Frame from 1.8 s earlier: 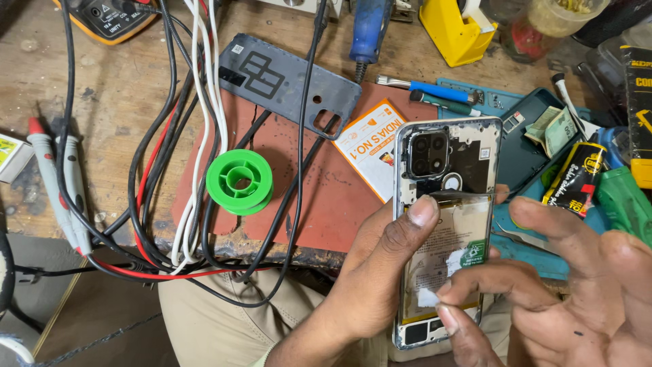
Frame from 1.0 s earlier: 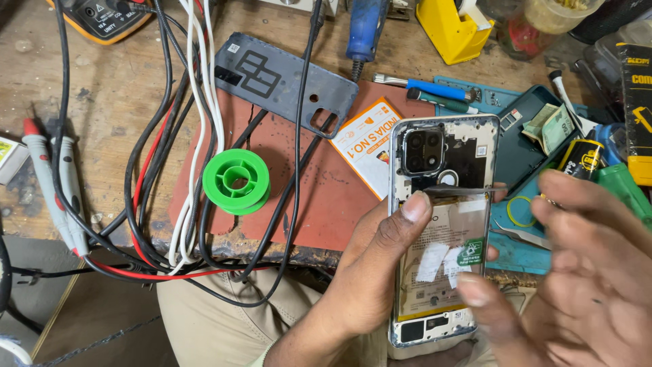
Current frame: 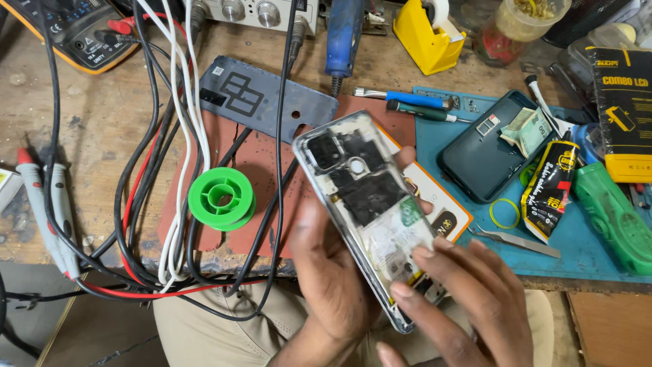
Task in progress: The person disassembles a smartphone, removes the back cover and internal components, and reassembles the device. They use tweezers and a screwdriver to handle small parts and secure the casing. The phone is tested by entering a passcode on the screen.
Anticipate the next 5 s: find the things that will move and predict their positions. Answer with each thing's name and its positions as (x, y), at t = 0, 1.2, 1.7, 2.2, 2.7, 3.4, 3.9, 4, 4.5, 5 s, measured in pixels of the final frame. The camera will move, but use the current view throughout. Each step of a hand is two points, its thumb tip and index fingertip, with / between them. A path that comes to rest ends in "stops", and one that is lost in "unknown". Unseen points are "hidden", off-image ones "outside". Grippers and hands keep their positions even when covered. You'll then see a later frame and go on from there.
smartphone without back cover: (379, 217) (327, 162) (305, 147) (313, 152) (291, 145) (232, 167) (358, 207) (371, 205) (386, 214) (414, 169)
left hand: (315, 209)/(375, 157) (344, 184)/(265, 118) (340, 175)/(246, 126) (350, 188)/(244, 134) (321, 193)/(229, 149) (263, 198)/(211, 155) (322, 209)/(339, 130) (334, 203)/(355, 126) (373, 196)/(346, 139) (393, 198)/(323, 126)
right hand: (385, 338)/(406, 297) (537, 217)/(501, 200) outside outside outside outside/(650, 164) (425, 319)/(463, 246) (431, 317)/(471, 246) (425, 295)/(453, 267) (490, 246)/(481, 216)

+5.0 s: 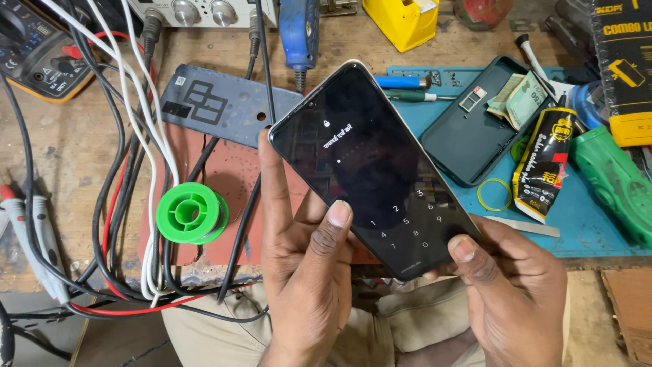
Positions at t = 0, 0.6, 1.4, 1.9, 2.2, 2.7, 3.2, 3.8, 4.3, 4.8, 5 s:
smartphone without back cover: (373, 171) (363, 179) (366, 175) (367, 173) (365, 173) (359, 172) (364, 172) (358, 171) (345, 165) (339, 163) (338, 163)
left hand: (341, 211)/(270, 139) (304, 231)/(332, 151) (369, 253)/(340, 159) (372, 266)/(337, 153) (369, 274)/(337, 152) (363, 255)/(335, 153) (365, 270)/(337, 151) (366, 269)/(329, 149) (321, 246)/(319, 136) (295, 262)/(314, 133) (291, 265)/(314, 135)
right hand: (465, 244)/(458, 209) (441, 257)/(423, 230) (412, 313)/(412, 246) (401, 312)/(399, 251) (438, 319)/(446, 244) (436, 328)/(434, 253) (407, 317)/(400, 240) (433, 318)/(430, 242) (452, 327)/(448, 250) (433, 329)/(431, 255) (429, 329)/(428, 255)

